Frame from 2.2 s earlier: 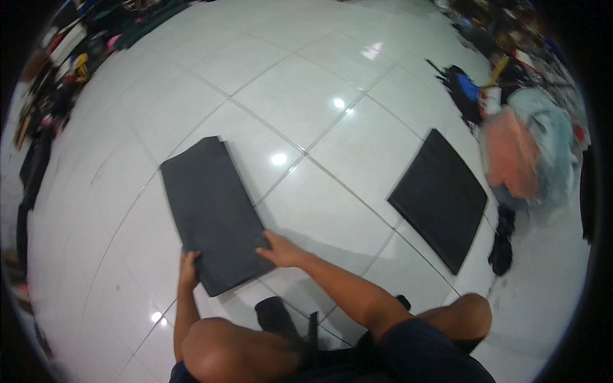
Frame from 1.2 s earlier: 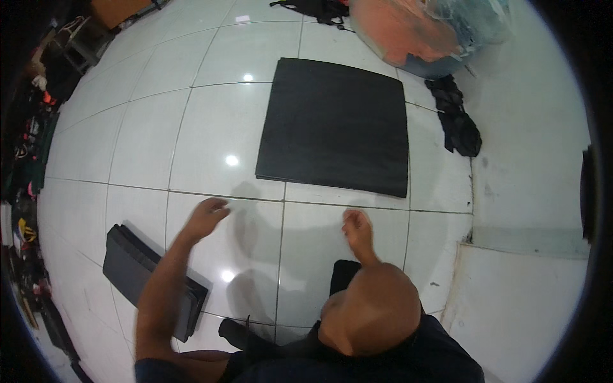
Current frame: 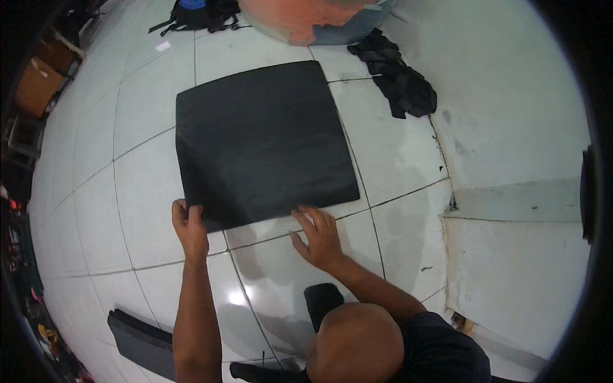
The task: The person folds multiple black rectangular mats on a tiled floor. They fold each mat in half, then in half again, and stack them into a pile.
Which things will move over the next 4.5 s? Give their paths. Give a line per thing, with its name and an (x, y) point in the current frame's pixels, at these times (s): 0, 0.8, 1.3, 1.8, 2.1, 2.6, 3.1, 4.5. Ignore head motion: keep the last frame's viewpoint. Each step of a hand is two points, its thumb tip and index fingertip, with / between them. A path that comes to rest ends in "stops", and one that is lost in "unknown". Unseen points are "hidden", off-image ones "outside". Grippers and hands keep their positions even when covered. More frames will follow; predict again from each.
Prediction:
black rectangular mat: (265, 144) (297, 135) (295, 138) (300, 133) (300, 102) (352, 84) (125, 309) (163, 349)
left hand: (198, 207)/(193, 210) (328, 194)/(314, 176) (272, 175)/(250, 171) (284, 170)/(262, 172) (304, 163)/(284, 158) (151, 335)/(149, 329) (155, 362)/(162, 341) (181, 377)/(178, 370)
right hand: (293, 239)/(294, 226) (290, 232)/(297, 201) (333, 201)/(341, 195) (341, 181)/(361, 166) (269, 140)/(287, 125) (348, 70)/(349, 56) (89, 329)/(89, 318) (328, 150)/(338, 145)

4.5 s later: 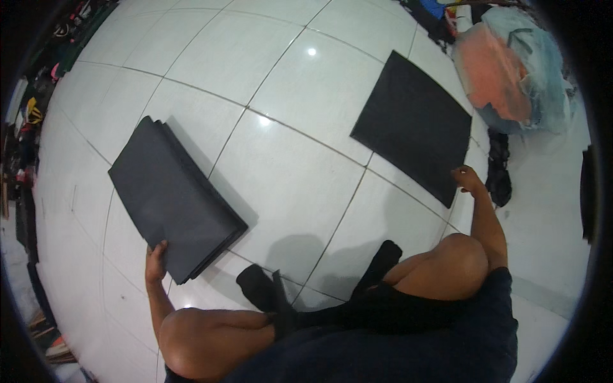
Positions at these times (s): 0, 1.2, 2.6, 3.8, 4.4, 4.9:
stack of folded black mats: (203, 180) hidden hidden (180, 205) (185, 211) (188, 206)
black rectangular mat: (418, 126) (421, 130) (405, 105) (153, 193) (142, 186) (144, 190)
left hand: (163, 242)/(161, 233) (281, 157)/(276, 145) (382, 123)/(369, 120) (187, 255)/(184, 258) (198, 268)/(192, 268) (209, 266)/(203, 276)
right hand: (451, 171)/(454, 174) (442, 182)/(444, 188) (413, 135)/(411, 138) (200, 197)/(227, 186) (193, 178)/(205, 168) (191, 167)/(213, 153)

